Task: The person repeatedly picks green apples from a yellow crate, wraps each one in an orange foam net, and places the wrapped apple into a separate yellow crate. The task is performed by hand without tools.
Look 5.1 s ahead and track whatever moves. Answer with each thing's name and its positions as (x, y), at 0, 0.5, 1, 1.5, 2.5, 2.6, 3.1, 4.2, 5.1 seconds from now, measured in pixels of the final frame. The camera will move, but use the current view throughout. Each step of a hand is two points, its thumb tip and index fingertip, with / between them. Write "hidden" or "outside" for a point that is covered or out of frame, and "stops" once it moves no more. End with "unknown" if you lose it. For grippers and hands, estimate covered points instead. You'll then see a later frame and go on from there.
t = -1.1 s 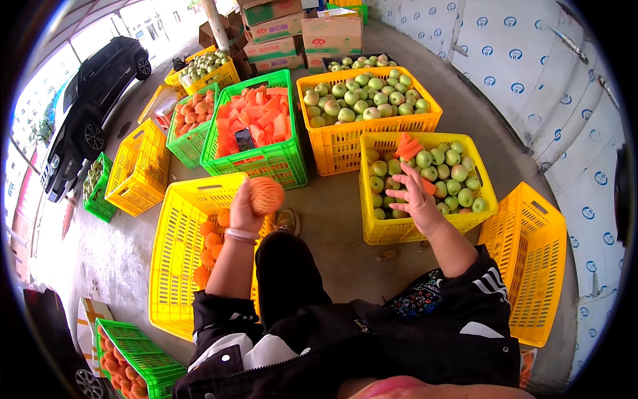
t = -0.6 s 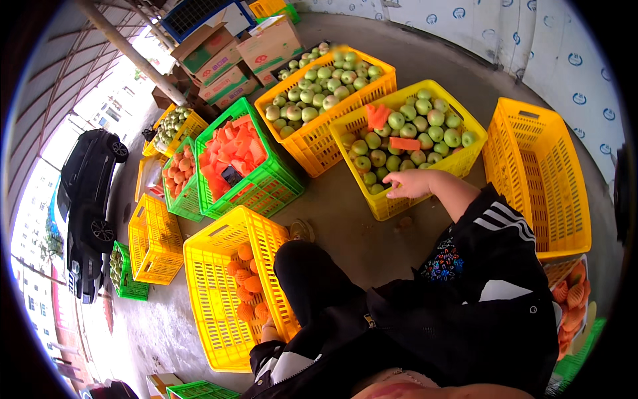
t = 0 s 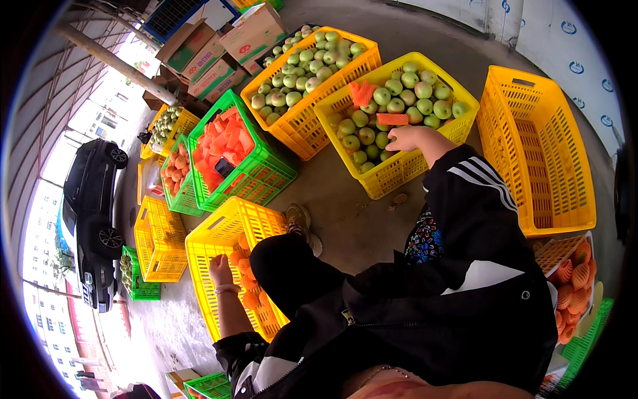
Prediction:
orange foam net: (393, 119) (393, 119) (387, 118) (334, 111) (324, 141) (319, 131) (435, 95) (461, 100) (460, 84)
green apple: (459, 109) (459, 109) (459, 109) (459, 109) (459, 109) (459, 109) (459, 109) hidden (450, 87)
left hand: (225, 254)/(224, 256) (359, 168)/(353, 158) (378, 178)/(375, 168) (336, 136)/(340, 140) (343, 167)/(336, 160) (344, 167)/(339, 159) (359, 173)/(353, 153) (370, 199)/(365, 188) (369, 183)/(364, 174)
right hand: (388, 150)/(392, 137) (399, 148)/(400, 133) (405, 145)/(402, 133) (361, 124)/(363, 114) (345, 161)/(342, 162) (338, 136)/(332, 141) (427, 115)/(438, 108) (462, 106)/(465, 105) (448, 87)/(455, 86)

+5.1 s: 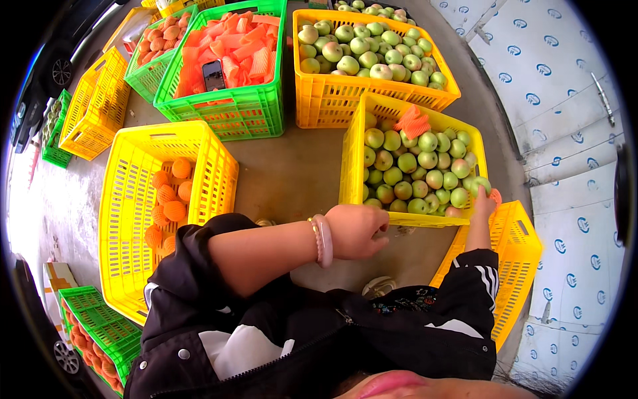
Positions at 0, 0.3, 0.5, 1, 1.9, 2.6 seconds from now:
orange foam net: (494, 199) (442, 185) (448, 203) (439, 210) (414, 223) (405, 189)
green apple: (480, 187) (405, 194) (398, 218) (408, 223) (429, 261) (409, 199)
left hand: (382, 241)/(380, 224) (410, 200)/(386, 182) (418, 214)/(405, 201) (406, 199)/(420, 207) (399, 229)/(398, 223) (410, 211)/(397, 178)
right hand: (480, 184)/(482, 186) (414, 208)/(431, 169) (397, 245)/(416, 201) (401, 244)/(422, 196) (449, 274)/(421, 218) (397, 249)/(442, 224)

